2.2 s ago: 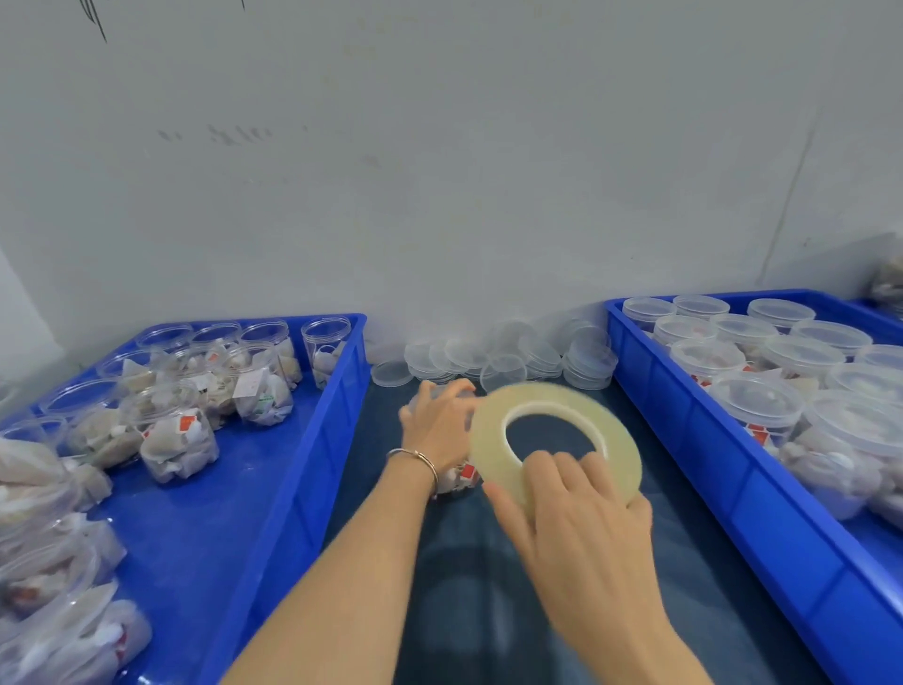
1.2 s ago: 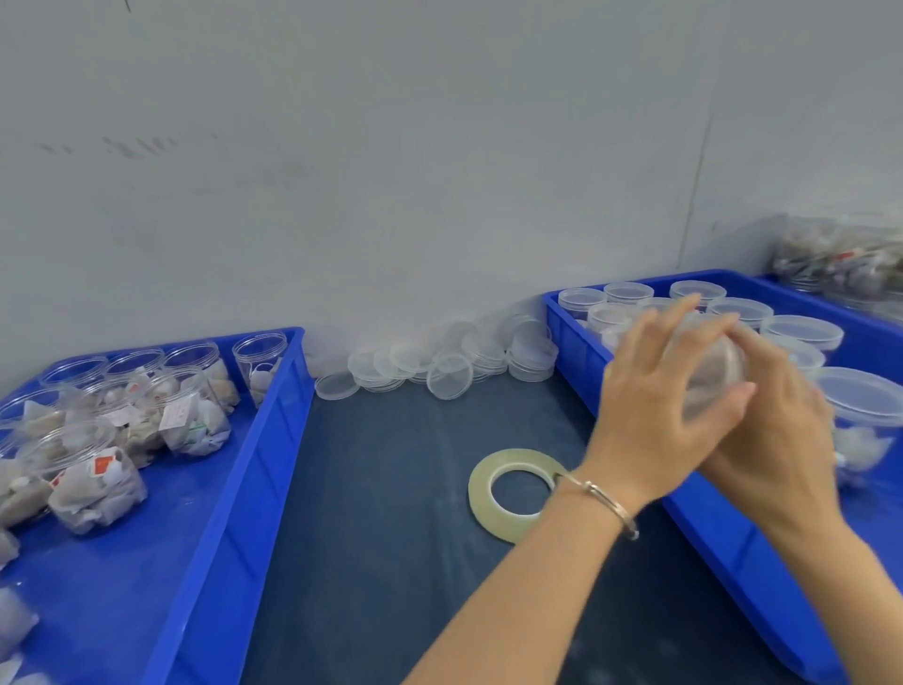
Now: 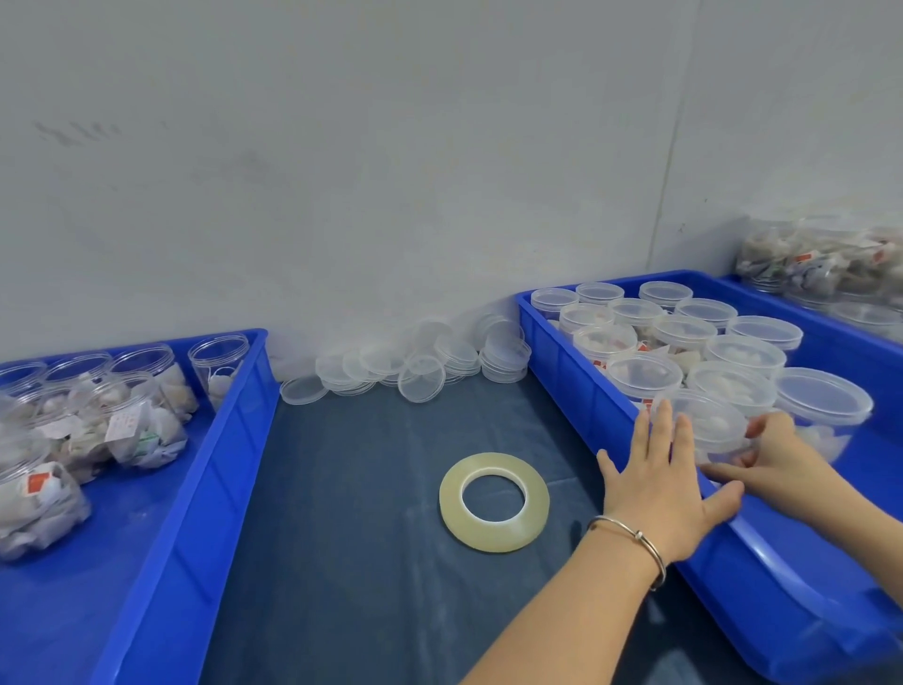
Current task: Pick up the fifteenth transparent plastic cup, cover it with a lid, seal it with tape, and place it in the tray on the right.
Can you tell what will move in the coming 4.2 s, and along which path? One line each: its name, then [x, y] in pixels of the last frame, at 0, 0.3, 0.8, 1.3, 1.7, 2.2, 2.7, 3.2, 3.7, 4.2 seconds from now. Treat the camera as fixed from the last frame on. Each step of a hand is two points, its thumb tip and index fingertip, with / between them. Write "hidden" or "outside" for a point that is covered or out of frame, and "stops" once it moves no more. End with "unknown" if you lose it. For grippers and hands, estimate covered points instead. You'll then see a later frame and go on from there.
lidded clear cup of sachets: [710, 441] [697, 434] [597, 387] stops
clear plastic cup of sachets: [32, 499] [32, 499] [32, 499] [32, 499] [11, 484] [123, 458] [404, 463] [404, 496] stops
round translucent lid: [420, 379] [420, 379] [420, 379] [420, 379] [420, 379] [420, 379] [420, 379] [420, 379] [420, 379] [412, 401]
left hand: [733, 483]/[679, 413] [637, 475]/[637, 456] [165, 475]/[181, 465] [59, 491]/outside [54, 513]/[13, 494] [90, 427]/[82, 434] [395, 452]/[388, 454] [442, 539]/[381, 477] stops
right hand: [692, 473]/[740, 445] [688, 431]/[740, 424] [192, 507]/[170, 479] [120, 578]/[86, 489] [104, 574]/[83, 504] [128, 547]/[95, 502] [424, 464]/[406, 403] [428, 480]/[411, 484] [429, 402]/[428, 381] [421, 378]/[420, 374]

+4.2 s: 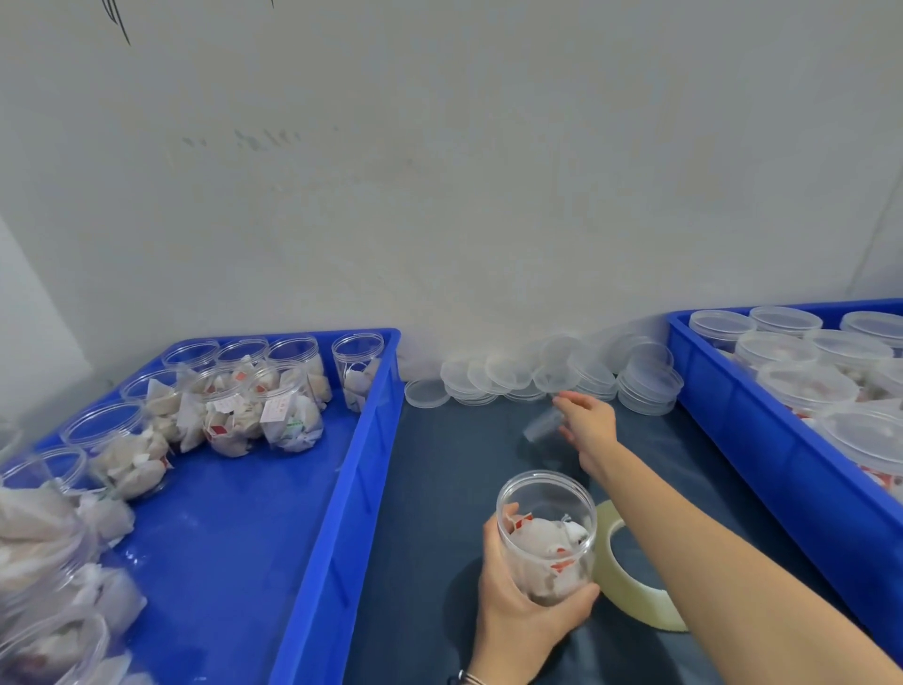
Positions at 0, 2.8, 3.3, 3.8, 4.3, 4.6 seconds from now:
roll of clear tape: [649, 562] [649, 562] [734, 618] [737, 617] [754, 650] [758, 628]
clear plastic cup of sachets: [547, 538] [613, 628] [585, 603] [598, 641] stops
round translucent lid: [546, 424] [615, 590] [582, 567] [602, 598] stops
left hand: [599, 604]/[528, 510] outside/[598, 582] [647, 650]/[527, 514] [738, 623]/[672, 500] [669, 582]/[683, 598] [713, 612]/[721, 628]
right hand: [559, 399]/[557, 395] [662, 542]/[630, 516] [722, 621]/[757, 663] [729, 653]/[751, 684] outside [740, 661]/[772, 681]

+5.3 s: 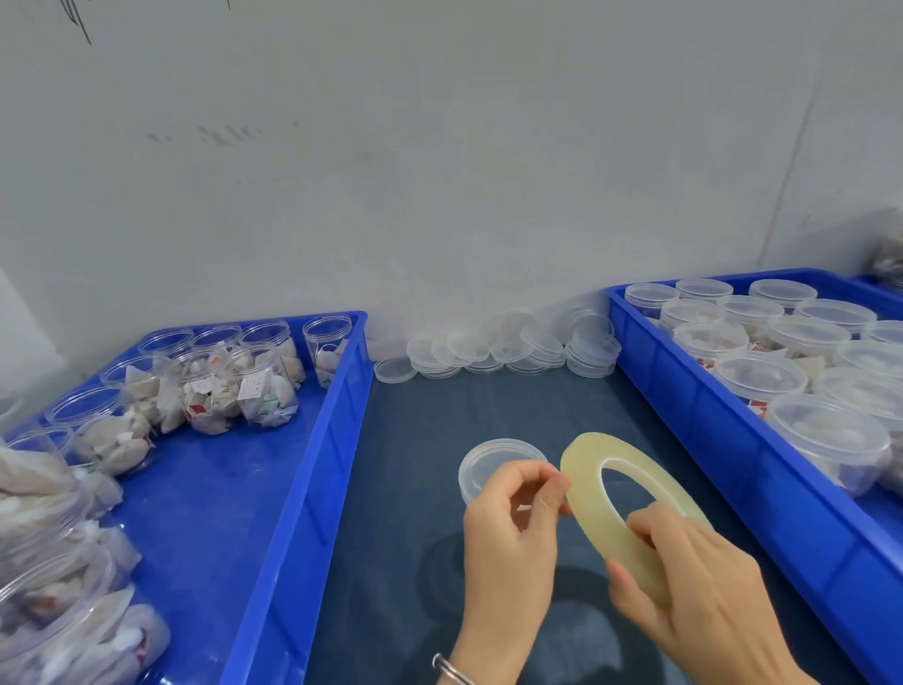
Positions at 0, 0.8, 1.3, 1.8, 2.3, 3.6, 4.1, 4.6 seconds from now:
roll of clear tape: [635, 514] [636, 440] [644, 519] [643, 489] [643, 483] [617, 476] [621, 478] [619, 467]
clear plastic cup of sachets: [501, 494] [501, 494] [501, 494] [502, 518] [510, 510] [504, 503] [508, 509] [517, 511]
left hand: [563, 476]/[578, 490] [608, 396]/[583, 404] [456, 543]/[445, 557] [462, 528]/[451, 541] [475, 520]/[457, 544] [454, 553]/[437, 560] [460, 520]/[449, 537] [489, 500]/[482, 461]
right hand: [607, 530]/[625, 537] [662, 472]/[685, 378] [576, 538]/[552, 483] [574, 497]/[554, 470] [578, 491]/[559, 479] [620, 538]/[539, 492] [614, 528]/[541, 478] [595, 504]/[536, 460]

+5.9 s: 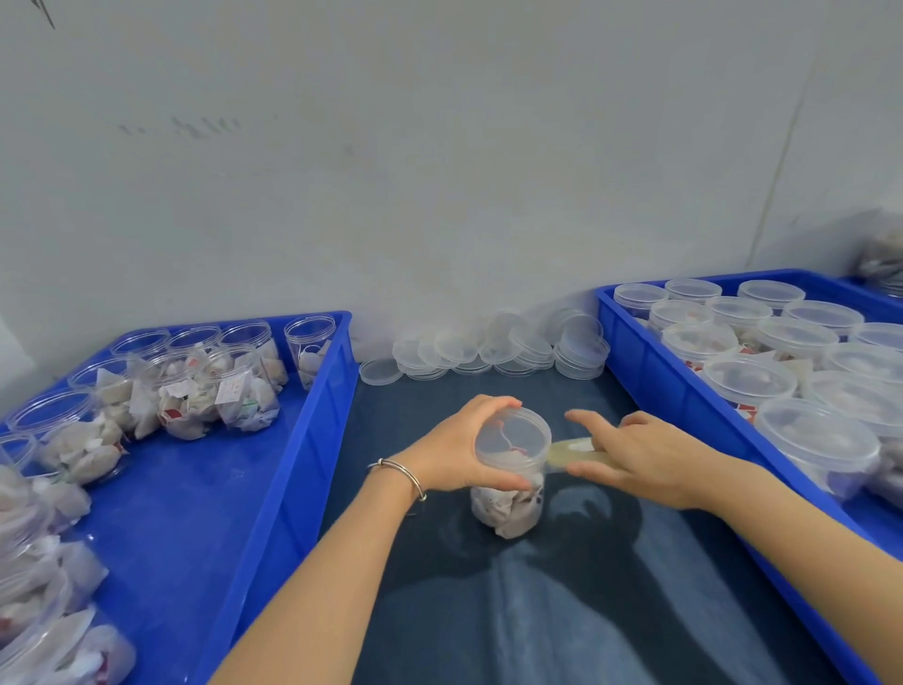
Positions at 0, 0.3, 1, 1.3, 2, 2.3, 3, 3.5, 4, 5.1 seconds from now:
roll of clear tape: [590, 452] [605, 424] [567, 398] [589, 405] [568, 395] [564, 400] [559, 408] [571, 416] [593, 430] [583, 471]
clear plastic cup of sachets: [509, 477] [499, 479] [499, 482] [496, 482] [498, 486] [506, 484] [487, 476] [494, 487] [495, 476] hidden
round translucent lid: [512, 438] [503, 439] [502, 439] [502, 439] [508, 444] [501, 433] [480, 436] [489, 435] [497, 434] hidden
left hand: [528, 485]/[523, 405] [496, 490]/[523, 415] [544, 434]/[531, 420] [527, 463]/[541, 432] [514, 476]/[537, 425] [555, 445]/[537, 422] [526, 437]/[518, 424] [533, 449]/[525, 441] [513, 424]/[512, 417] unknown
right hand: [565, 459]/[563, 416] [607, 447]/[641, 454] [540, 430]/[576, 426] [583, 429]/[615, 430] [548, 418]/[576, 421] [543, 418]/[570, 428] [532, 429]/[557, 438] [540, 435]/[567, 450] [534, 436]/[559, 462] unknown

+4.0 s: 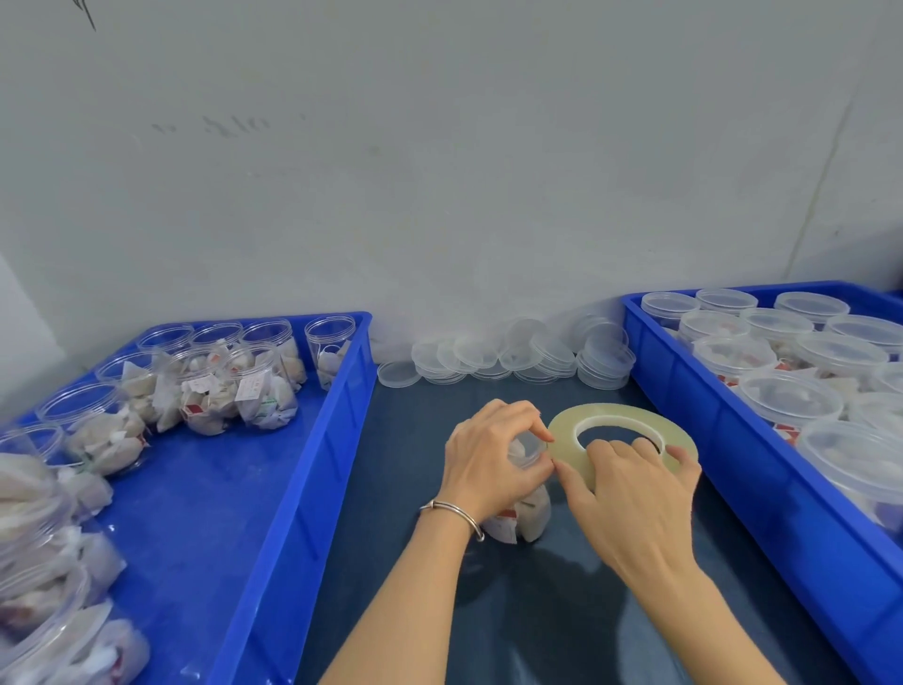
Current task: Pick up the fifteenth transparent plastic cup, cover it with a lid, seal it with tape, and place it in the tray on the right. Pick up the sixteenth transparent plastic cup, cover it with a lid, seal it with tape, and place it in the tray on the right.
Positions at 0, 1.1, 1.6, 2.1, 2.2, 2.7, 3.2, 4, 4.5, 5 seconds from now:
roll of clear tape: [621, 446] [607, 486] stops
lidded clear cup of sachets: [855, 470] [855, 470] [855, 470] [855, 470] [855, 470] [852, 449] [850, 434] hidden hidden hidden
clear plastic cup of sachets: [516, 490] hidden hidden hidden hidden [866, 391] stops
round translucent lid: [519, 446] hidden hidden hidden hidden [866, 376] stops
clear plastic cup of sachets: [56, 628] [56, 628] [56, 628] [56, 628] [56, 628] [56, 628] [56, 628] [56, 628] [56, 628] [76, 652]

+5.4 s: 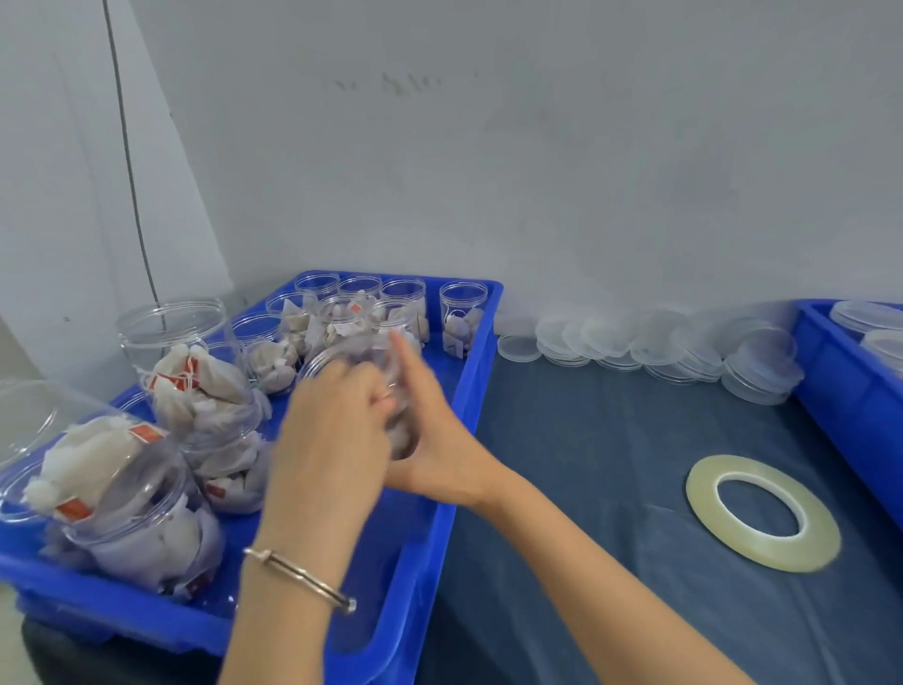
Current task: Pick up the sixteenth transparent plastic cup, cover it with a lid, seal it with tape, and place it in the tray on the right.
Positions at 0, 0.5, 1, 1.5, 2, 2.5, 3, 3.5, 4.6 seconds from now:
clear plastic cup of sachets: [364, 395] [643, 464] [627, 484] [627, 481] [625, 483] [626, 483] [628, 479] [669, 547] [683, 591]
round translucent lid: [765, 366] [765, 366] [765, 366] [769, 351] [774, 369] [743, 389] [713, 429] [694, 468] [693, 548]
left hand: [389, 386]/[394, 389] [688, 480]/[655, 391] [670, 514]/[616, 440] [676, 512]/[614, 436] [671, 514]/[607, 436] [668, 515]/[609, 437] [675, 514]/[614, 433] [713, 579]/[654, 481] [708, 638]/[751, 567]
right hand: [363, 451]/[400, 332] [608, 508]/[656, 413] [742, 424]/[765, 381] [739, 424]/[762, 378] [747, 407]/[765, 369] [747, 395]/[773, 369] [741, 442]/[760, 419] [704, 477]/[715, 481] [671, 593]/[618, 549]

